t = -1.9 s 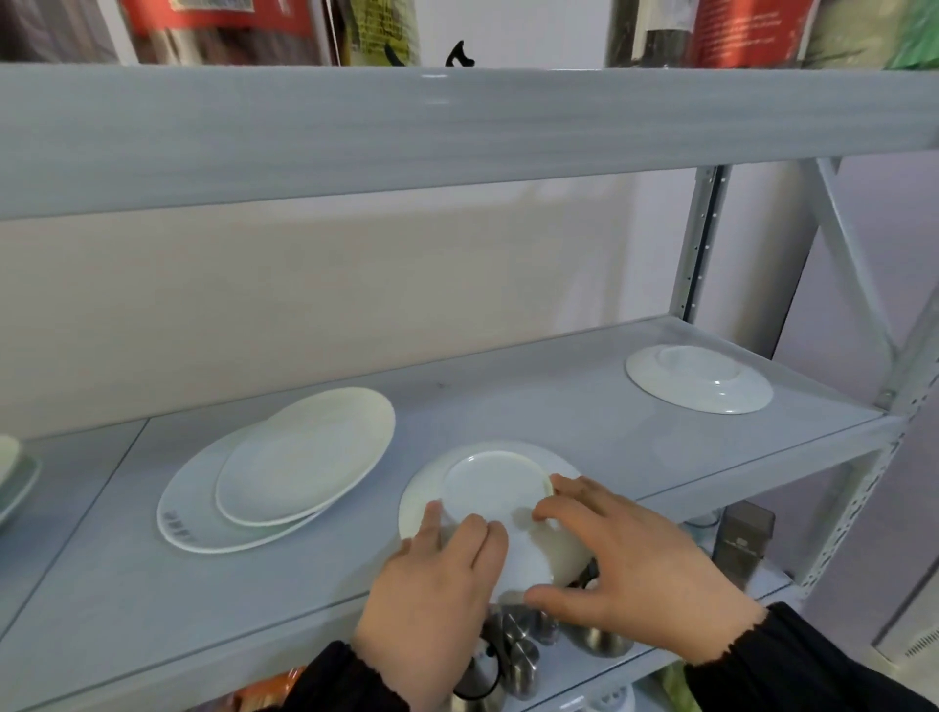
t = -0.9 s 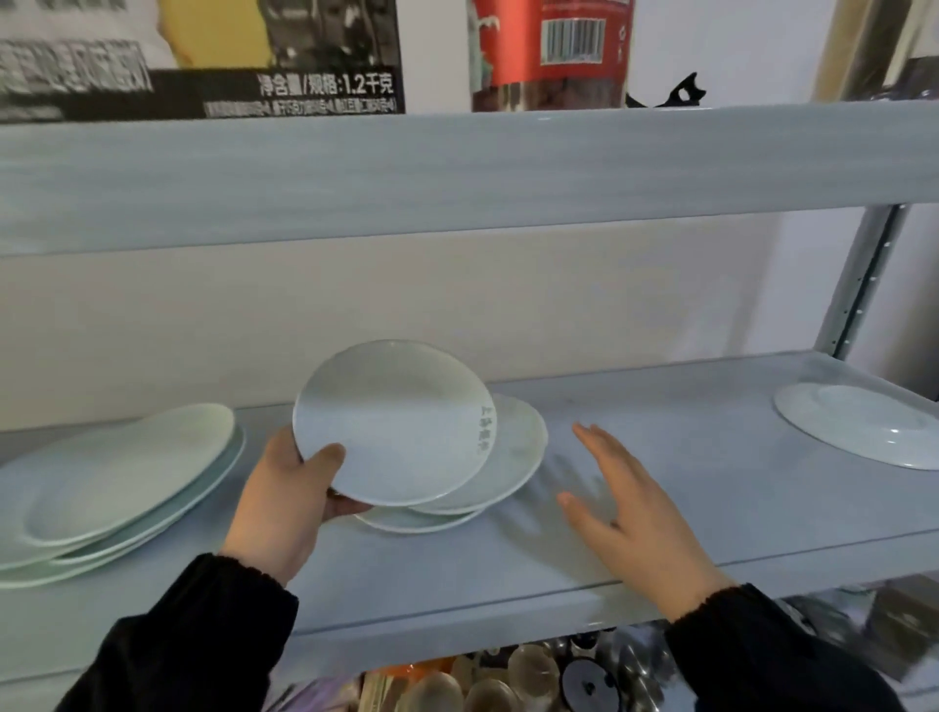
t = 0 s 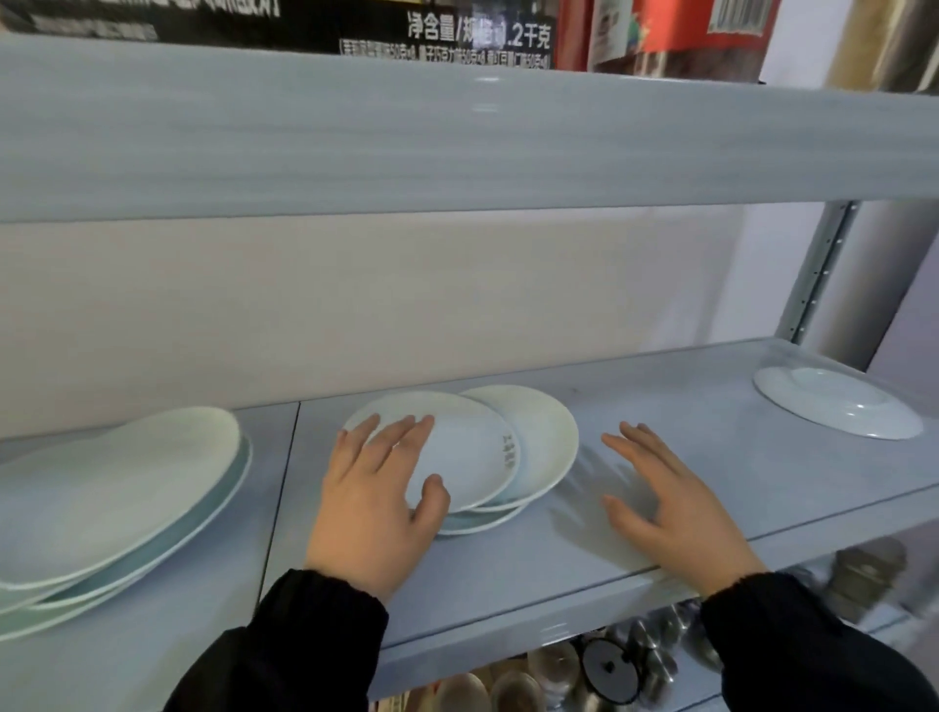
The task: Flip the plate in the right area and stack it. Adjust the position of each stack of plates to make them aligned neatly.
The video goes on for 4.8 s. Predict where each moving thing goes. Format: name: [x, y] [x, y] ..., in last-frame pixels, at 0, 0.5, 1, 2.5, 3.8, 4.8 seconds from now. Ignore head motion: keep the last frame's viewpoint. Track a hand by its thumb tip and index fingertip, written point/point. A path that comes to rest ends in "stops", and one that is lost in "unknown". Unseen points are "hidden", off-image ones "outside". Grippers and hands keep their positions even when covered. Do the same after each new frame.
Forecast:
white plate with lettering: [836, 401] [836, 401] [836, 401] [795, 445] [700, 478] [738, 417]
left hand: [429, 475]/[426, 423] [534, 515]/[535, 466] [733, 492]/[724, 454] [731, 453]/[716, 431] [731, 543]/[665, 454] [657, 519]/[625, 439]
right hand: [603, 499]/[600, 437] [638, 497]/[637, 449] [808, 471]/[806, 424] [849, 481]/[854, 462] [766, 558]/[699, 473] [804, 435]/[769, 397]

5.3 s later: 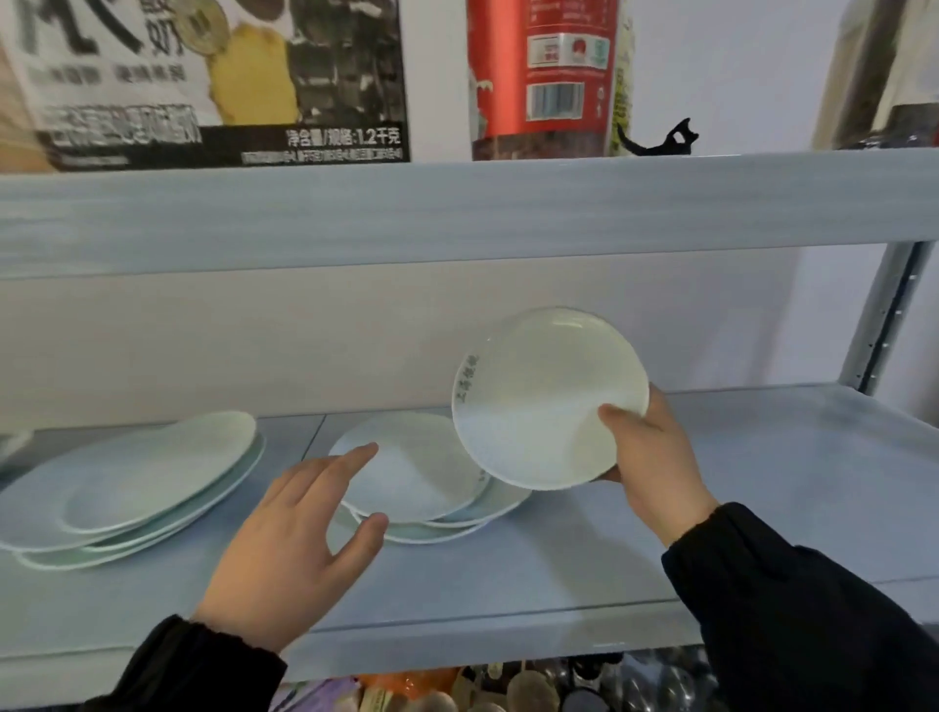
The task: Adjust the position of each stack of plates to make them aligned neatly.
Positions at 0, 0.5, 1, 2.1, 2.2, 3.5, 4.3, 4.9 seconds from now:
white plate with lettering: [550, 398] [463, 446] [467, 463] [449, 465] stops
left hand: [380, 520]/[374, 452] [306, 532]/[309, 468] [307, 529]/[317, 470] [252, 540]/[267, 475] [227, 544]/[240, 478] outside/[19, 456] outside/[35, 484] [17, 511]/[59, 481]
right hand: [607, 408]/[608, 369] [523, 443]/[504, 401] [539, 460]/[525, 404] [425, 462]/[436, 396] [384, 470]/[396, 390] [200, 463]/[226, 412] [204, 489]/[216, 451] [122, 529]/[184, 474]

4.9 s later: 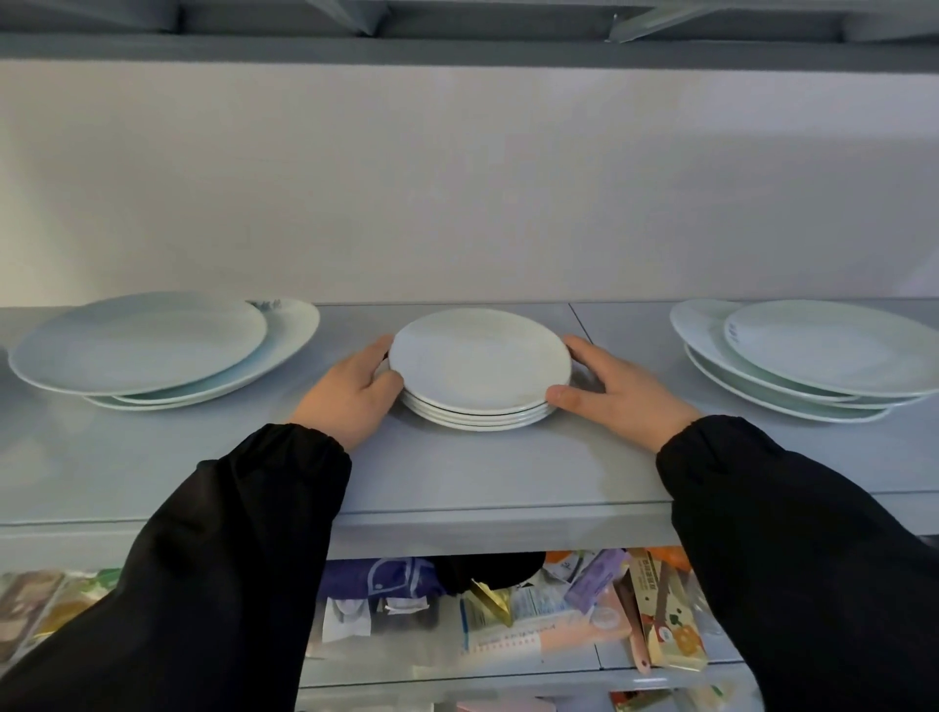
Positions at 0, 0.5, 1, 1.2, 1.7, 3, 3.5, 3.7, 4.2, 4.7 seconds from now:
stack of small plain white plates: [480, 368] [486, 369] [503, 383] [507, 397] [510, 411] [513, 414] stops
left hand: [396, 370]/[413, 344] [449, 420]/[429, 347] [459, 432]/[425, 355] [456, 442]/[421, 362] [453, 464]/[427, 372] [458, 463]/[446, 373] [423, 386]/[409, 324] [588, 344]/[574, 270] [790, 324]/[740, 272] [693, 341]/[674, 313]
right hand: [546, 389]/[545, 342] [541, 415]/[546, 340] [554, 447]/[575, 346] [565, 455]/[586, 356] [573, 469]/[581, 376] [578, 466]/[581, 374] [637, 482]/[656, 365] [770, 494]/[761, 372] outside outside/[936, 318]

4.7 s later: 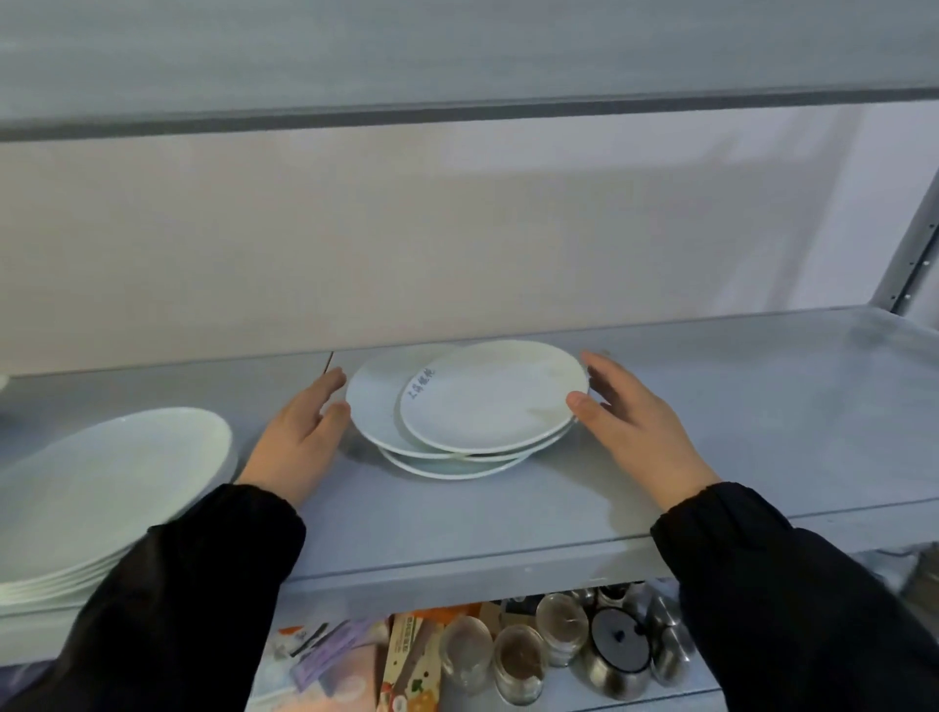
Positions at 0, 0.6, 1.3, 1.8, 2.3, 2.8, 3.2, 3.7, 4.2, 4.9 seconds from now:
white plate with lettering: [493, 396] [475, 392] [460, 406] [462, 408] [417, 449] [411, 451] [411, 446] [413, 451] [421, 449] [457, 426]
stack of small white lettered plates: [469, 410] [473, 410] [461, 416] [463, 417] [418, 461] [413, 463] [413, 457] [414, 461] [423, 459] [459, 435]
left hand: [342, 402]/[345, 371] [370, 413]/[370, 382] [409, 468]/[390, 392] [416, 469]/[397, 388] [349, 542]/[322, 436] [333, 556]/[302, 455] [334, 544]/[302, 455] [332, 553]/[298, 463] [333, 547]/[305, 461] outside
right hand: [570, 394]/[570, 363] [559, 400]/[556, 367] [525, 454]/[530, 387] [525, 455]/[528, 388] [473, 521]/[483, 432] [465, 527]/[476, 426] [473, 514]/[477, 423] [469, 535]/[481, 434] [466, 527]/[480, 445] [14, 550]/[91, 430]

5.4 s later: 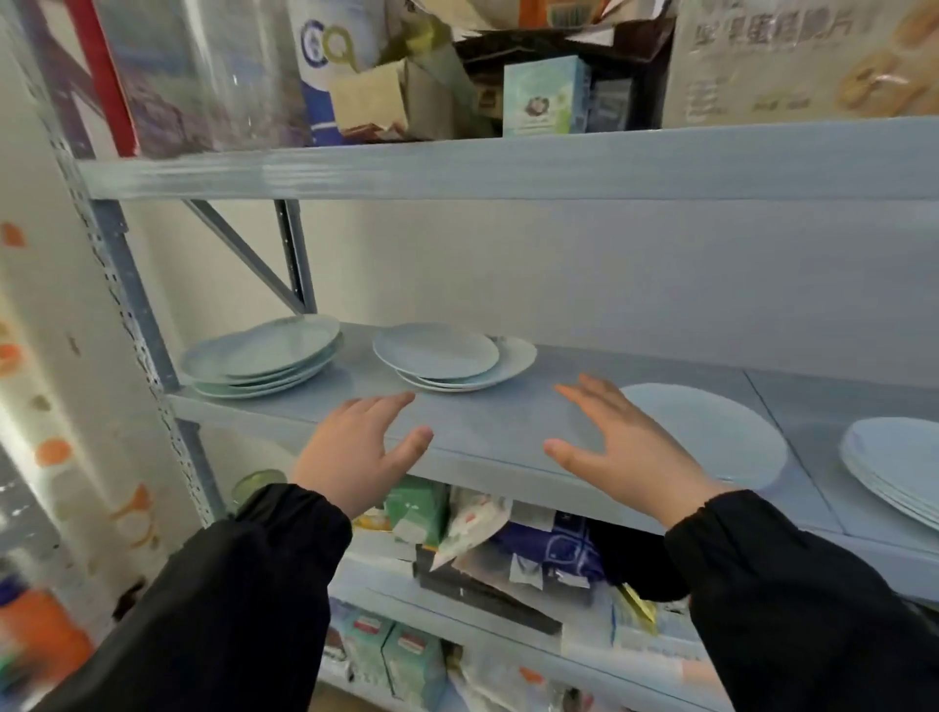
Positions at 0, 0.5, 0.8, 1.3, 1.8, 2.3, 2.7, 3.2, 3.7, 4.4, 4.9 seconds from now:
stack of three white plates: [453, 357] [453, 357] [453, 357] [453, 357] [457, 362] [455, 365] [460, 365] [465, 378] [493, 407] stops
left hand: [426, 426]/[410, 389] [414, 397]/[402, 370] [425, 360]/[412, 340] [398, 335]/[388, 314] [390, 339]/[394, 327] [398, 352]/[408, 351] [407, 379]/[416, 344] [412, 391]/[406, 354] [422, 415]/[427, 370] stops
right hand: [548, 441]/[555, 380] [491, 408]/[504, 359] [479, 377]/[494, 336] [471, 367]/[500, 338] [505, 367]/[507, 360] [488, 369]/[498, 368] [481, 394]/[496, 355] [484, 410]/[502, 366] [522, 438]/[533, 396] [498, 440]/[531, 389] [492, 441]/[531, 396]

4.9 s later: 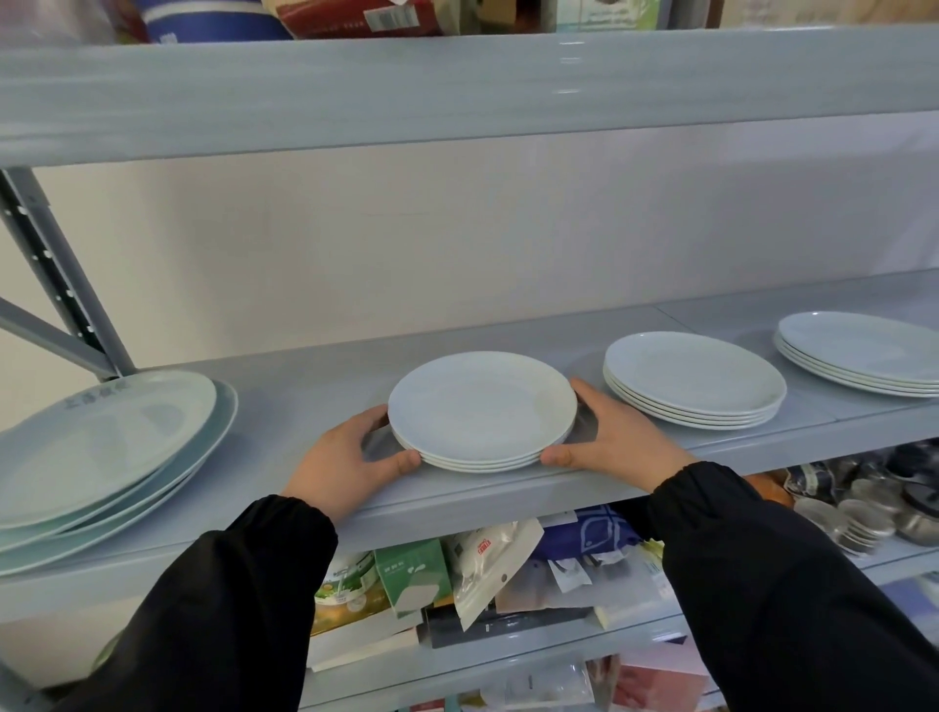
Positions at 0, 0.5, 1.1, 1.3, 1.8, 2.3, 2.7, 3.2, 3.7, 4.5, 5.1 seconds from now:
stack of pale blue-white lettered plates: [106, 464] [106, 464] [106, 464] [106, 464] [106, 464] [106, 464] [106, 464] [58, 476] [86, 477] [85, 476] [178, 457]
left hand: [422, 452]/[401, 399] [422, 454]/[396, 396] [421, 454]/[397, 399] [424, 456]/[392, 397] [380, 434]/[360, 376] [9, 428]/outside outside outside [14, 565]/outside [32, 554]/outside [103, 542]/[80, 458]
right hand: [540, 455]/[548, 386] [540, 453]/[547, 386] [542, 452]/[548, 384] [541, 433]/[548, 390] [524, 381]/[556, 339] [258, 417]/[271, 334] [159, 438]/[184, 380] [160, 430]/[175, 390] [142, 462]/[169, 410] [154, 448]/[171, 418] [231, 471]/[250, 409]

